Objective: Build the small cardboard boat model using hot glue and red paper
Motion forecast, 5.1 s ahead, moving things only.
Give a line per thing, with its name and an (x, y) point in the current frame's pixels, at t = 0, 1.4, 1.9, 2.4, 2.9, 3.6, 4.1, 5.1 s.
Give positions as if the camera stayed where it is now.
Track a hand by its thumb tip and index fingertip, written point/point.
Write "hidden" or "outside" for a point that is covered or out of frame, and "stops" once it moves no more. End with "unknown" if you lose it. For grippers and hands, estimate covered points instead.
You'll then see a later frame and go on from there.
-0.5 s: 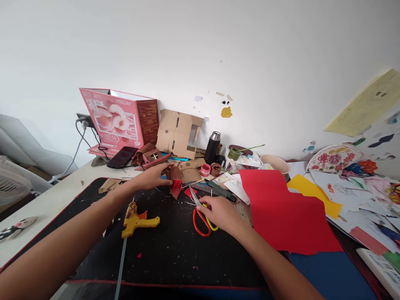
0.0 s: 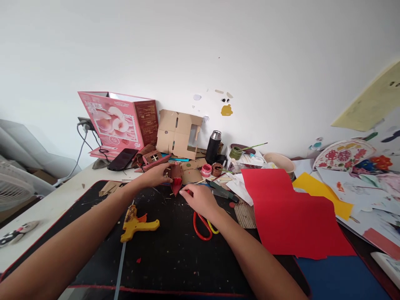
left hand: (174, 181)/(178, 166) (176, 174)/(177, 161) (177, 175)/(179, 164) (179, 175)/(179, 165) (180, 174)/(179, 165) (183, 174)/(177, 165) (180, 174)/(179, 161) (180, 165)/(180, 156)
right hand: (181, 191)/(181, 192) (192, 186)/(190, 188) (191, 187)/(189, 190) (191, 188)/(189, 190) (189, 189)/(188, 192) (189, 189)/(188, 191) (192, 187)/(190, 189) (203, 177)/(201, 182)

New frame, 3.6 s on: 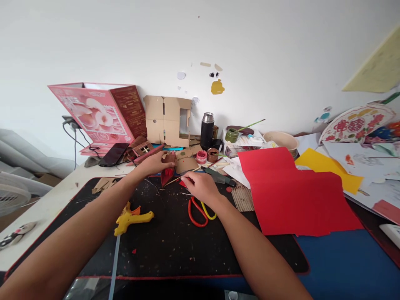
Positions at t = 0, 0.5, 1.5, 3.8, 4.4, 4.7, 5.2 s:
left hand: (176, 164)/(171, 155) (172, 164)/(172, 150) (171, 155)/(172, 145) (151, 157)/(153, 158) (182, 155)/(184, 151) (182, 155)/(181, 153) (167, 187)/(166, 185)
right hand: (182, 178)/(182, 180) (184, 175)/(184, 178) (194, 164)/(193, 170) (185, 177)/(183, 179) (181, 180)/(182, 183) stops

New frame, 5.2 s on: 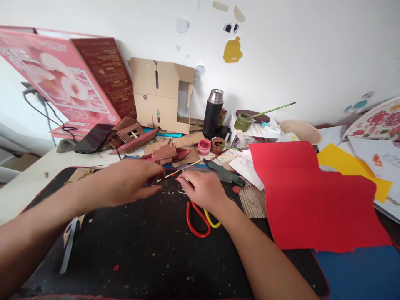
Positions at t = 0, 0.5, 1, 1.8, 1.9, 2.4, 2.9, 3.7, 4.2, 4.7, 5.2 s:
yellow hot glue gun: (104, 192) (104, 192) (104, 192) (104, 192) (104, 192) (104, 192) (104, 192) (104, 192) (104, 192) (104, 192) (87, 186)
small green disc: (161, 179) (161, 206) stops
short brown stick: hidden hidden hidden hidden hidden hidden hidden (159, 124) (178, 173) hidden hidden
left hand: (159, 187)/(159, 182) (157, 182)/(165, 175) (171, 140)/(166, 139) (170, 142)/(165, 141) (170, 143)/(165, 141) (170, 143)/(163, 143) (175, 144)/(164, 145) (163, 120)/(161, 127) (179, 168)/(180, 170) (138, 189)/(146, 179) (109, 196)/(127, 185)
right hand: (178, 178)/(180, 180) (177, 181)/(179, 184) (175, 183)/(177, 185) (174, 185)/(178, 186) (173, 185)/(178, 187) (173, 186)/(178, 188) (173, 187)/(179, 188) (174, 185)/(176, 186) (176, 177)/(175, 178) (175, 176)/(178, 183) (173, 177)/(176, 180)

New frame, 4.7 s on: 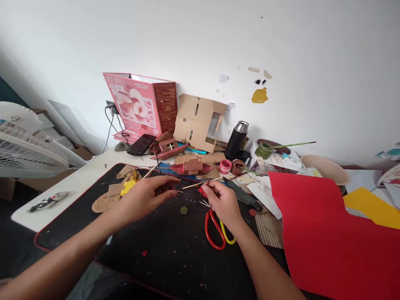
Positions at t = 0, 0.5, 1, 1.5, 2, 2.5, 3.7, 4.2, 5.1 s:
yellow hot glue gun: (129, 185) (131, 180) (124, 169) (131, 173) (138, 177) (136, 175) (126, 175) stops
left hand: (176, 189)/(179, 183) (147, 191)/(159, 186) (138, 180)/(151, 177) (159, 186)/(168, 181) (142, 195)/(149, 186) (139, 182)/(149, 180) (208, 183)/(201, 192) (200, 176)/(198, 181) (201, 182)/(200, 185)
right hand: (203, 186)/(202, 192) (202, 185)/(200, 189) (202, 184)/(201, 190) (206, 180)/(203, 186) (205, 181)/(203, 187) (204, 181)/(202, 187) (210, 178)/(203, 181) (210, 177)/(209, 188) (216, 175)/(215, 182)

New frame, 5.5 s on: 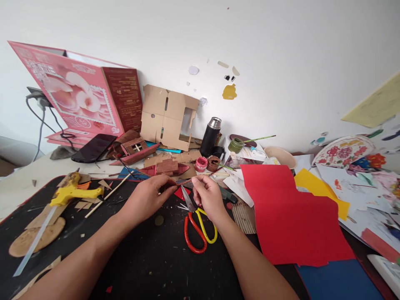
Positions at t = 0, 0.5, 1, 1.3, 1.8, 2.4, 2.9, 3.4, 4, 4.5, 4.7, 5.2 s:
small green disc: (159, 220) (159, 220) (159, 220) (159, 221) (174, 189) (177, 179) (177, 179) (177, 181) (177, 180) (178, 179) (176, 177) (172, 172)
short brown stick: (184, 182) (184, 181) (193, 182) (187, 183) (191, 182) (191, 179) (189, 179) (189, 180) (188, 179) (189, 179) (188, 179) (169, 210)
left hand: (177, 186)/(176, 188) (176, 181)/(175, 176) (156, 230)/(160, 221) (157, 224)/(158, 220) (176, 194)/(174, 187) (178, 182)/(176, 177) (179, 183)/(176, 177) (182, 179)/(178, 176) (182, 179)/(179, 179) (183, 184)/(177, 177) (181, 181)/(176, 173) (177, 177)/(175, 168)
right hand: (192, 177)/(191, 183) (193, 175)/(195, 182) (199, 174)/(199, 179) (195, 175)/(196, 180) (202, 172)/(201, 178) (202, 170)/(201, 178) (201, 171)/(201, 179) (199, 172)/(199, 180) (198, 172)/(199, 180) (197, 173)/(198, 180) (195, 174)/(196, 182) (173, 200)/(172, 203)

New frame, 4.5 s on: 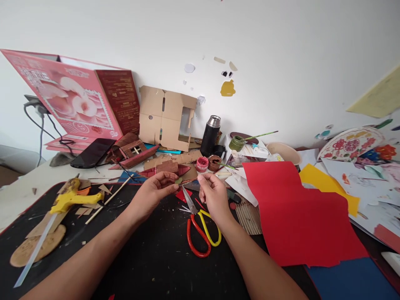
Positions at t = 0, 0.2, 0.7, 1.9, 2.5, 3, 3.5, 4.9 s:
yellow hot glue gun: (72, 199) (72, 199) (72, 199) (72, 199) (72, 199) (72, 199) (72, 199) (141, 172)
small green disc: (178, 181) (176, 179) (171, 175) (173, 177) (172, 176) (161, 198) (126, 273) hidden
short brown stick: (189, 181) (188, 181) (170, 213) (167, 223) stops
left hand: (183, 186)/(177, 179) (181, 184)/(176, 175) (176, 179)/(175, 170) (177, 182)/(176, 173) (177, 180)/(175, 173) (168, 206)/(176, 193) outside/(171, 258) unknown
right hand: (197, 174)/(199, 181) (196, 175)/(197, 183) (174, 203)/(173, 206) (172, 210)/(170, 207) (185, 189)/(196, 204) (176, 188)/(181, 202) (77, 213)/(92, 192) (133, 169)/(133, 182)

